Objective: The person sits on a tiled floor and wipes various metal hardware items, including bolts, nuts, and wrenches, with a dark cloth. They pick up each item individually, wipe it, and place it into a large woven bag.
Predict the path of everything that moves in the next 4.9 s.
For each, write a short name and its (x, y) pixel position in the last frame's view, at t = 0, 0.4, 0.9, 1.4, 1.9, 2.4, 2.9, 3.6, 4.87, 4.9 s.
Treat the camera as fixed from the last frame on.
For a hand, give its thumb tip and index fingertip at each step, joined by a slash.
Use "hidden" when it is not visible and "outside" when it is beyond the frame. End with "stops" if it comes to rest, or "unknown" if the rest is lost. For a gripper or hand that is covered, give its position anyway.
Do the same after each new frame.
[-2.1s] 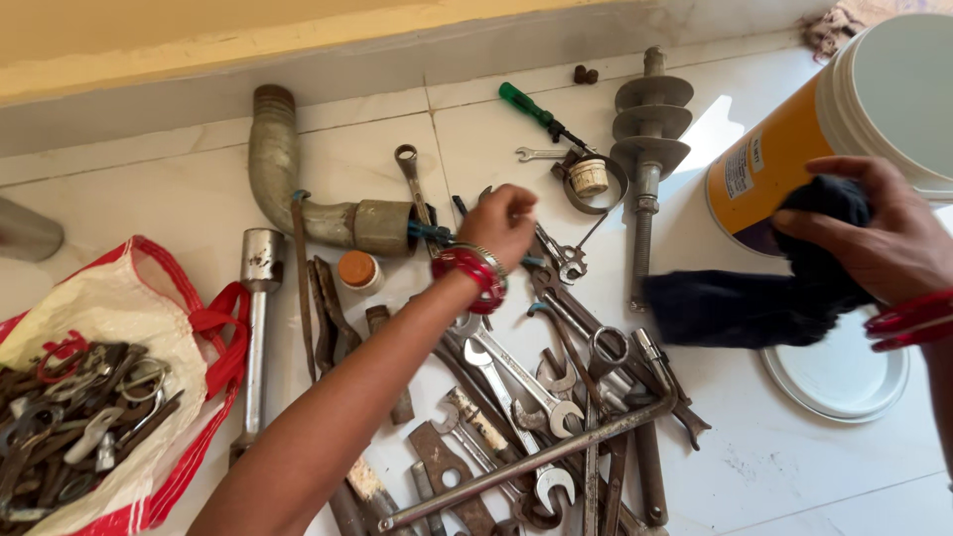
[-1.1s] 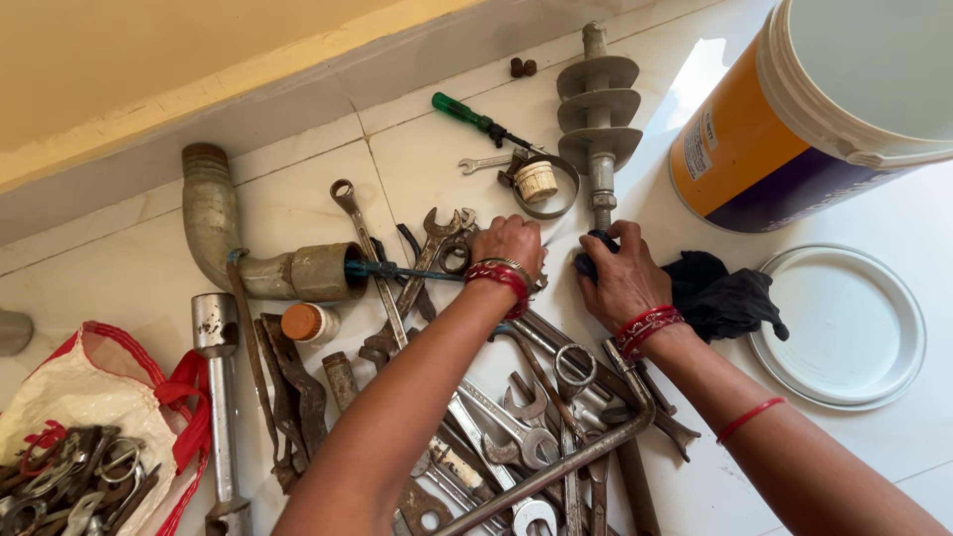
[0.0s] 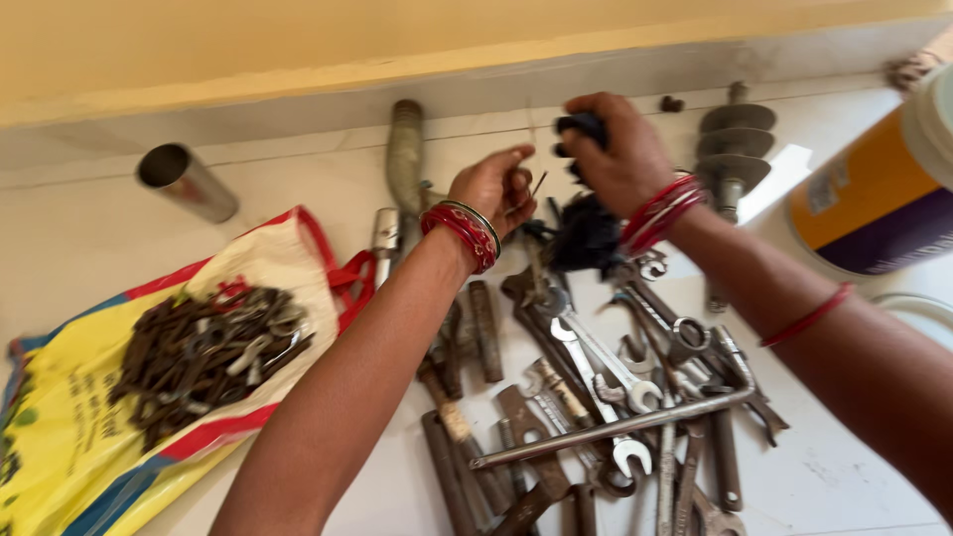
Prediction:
dark cloth: (587, 220) (653, 244) (673, 249) (674, 248) (682, 254) (507, 227) (525, 295) (494, 270) (616, 218) (614, 219)
thin metal pin: (538, 185) (514, 171) (512, 172) (511, 173) (509, 174) hidden hidden hidden hidden hidden
left hand: (516, 153)/(532, 149) (486, 191)/(492, 201) (523, 188)/(515, 166) (517, 184)/(511, 170) (516, 143)/(528, 140) (484, 72)/(516, 60) (417, 79)/(463, 68) (460, 65)/(487, 61) (534, 138)/(561, 128) (533, 140)/(561, 130)
right hand: (571, 138)/(575, 111) (642, 170)/(632, 157) (594, 242)/(592, 218) (594, 247)/(591, 218) (604, 241)/(613, 222) (487, 123)/(473, 86) (439, 115)/(455, 86) (447, 123)/(464, 94) (628, 99)/(622, 105) (627, 103)/(622, 106)

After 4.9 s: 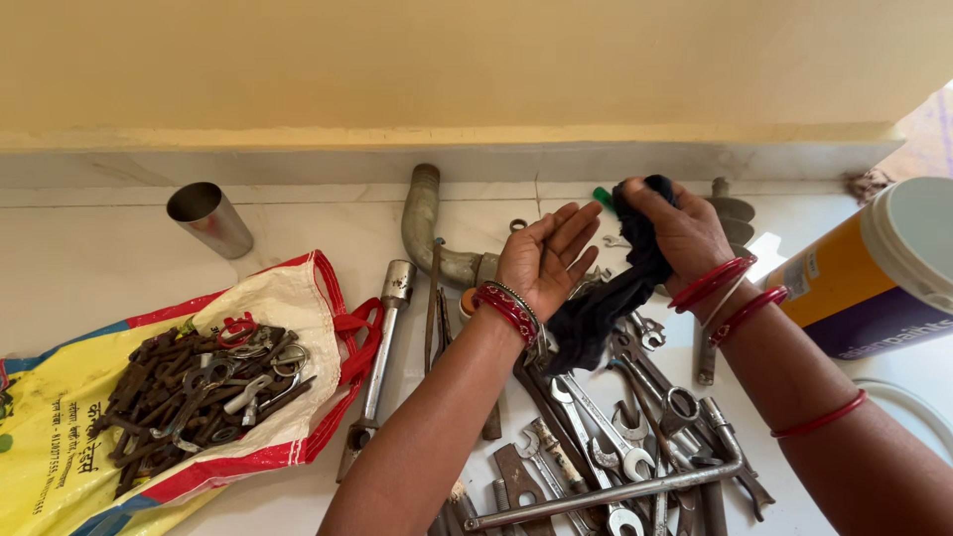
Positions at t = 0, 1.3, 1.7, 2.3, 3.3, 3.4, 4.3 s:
dark cloth: (618, 290) (551, 298) (558, 299) (556, 300) (510, 315) (500, 323) (479, 375)
thin metal pin: hidden hidden hidden (526, 231) (492, 203) (444, 224) hidden
left hand: (547, 215)/(571, 208) (522, 214)/(548, 205) (520, 214)/(529, 206) (531, 241)/(526, 234) (487, 211)/(489, 206) (442, 223)/(441, 216) (302, 343)/(291, 316)
right hand: (632, 192)/(626, 193) (527, 225)/(541, 217) (538, 223)/(539, 217) (541, 213)/(536, 223) (479, 211)/(479, 222) (454, 232)/(461, 241) (390, 285)/(412, 288)

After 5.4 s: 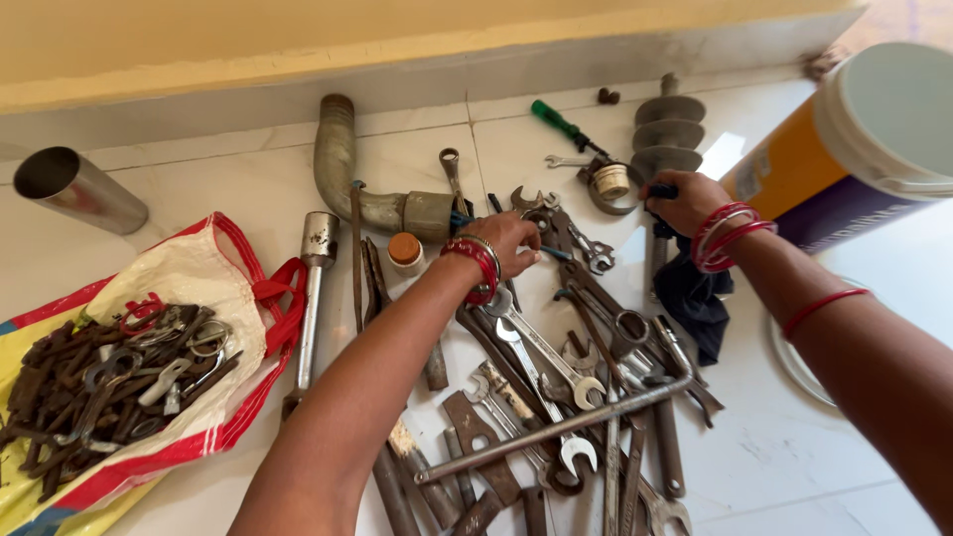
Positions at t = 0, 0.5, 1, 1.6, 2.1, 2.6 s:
dark cloth: (689, 295) (675, 294) (677, 289) (682, 253) (581, 183) (559, 268)
small white plastic spool: (610, 180) (609, 175) (609, 192) (566, 196) (520, 199) (546, 167)
left hand: (536, 260)/(530, 249) (517, 277)/(522, 234) (518, 281)/(522, 237) (556, 228)/(554, 205) (503, 184)/(531, 217) (551, 151)/(538, 160)
right hand: (648, 204)/(641, 197) (615, 193)/(625, 177) (607, 209)/(626, 187) (575, 240)/(580, 213) (586, 159)/(586, 141) (565, 155)/(543, 163)

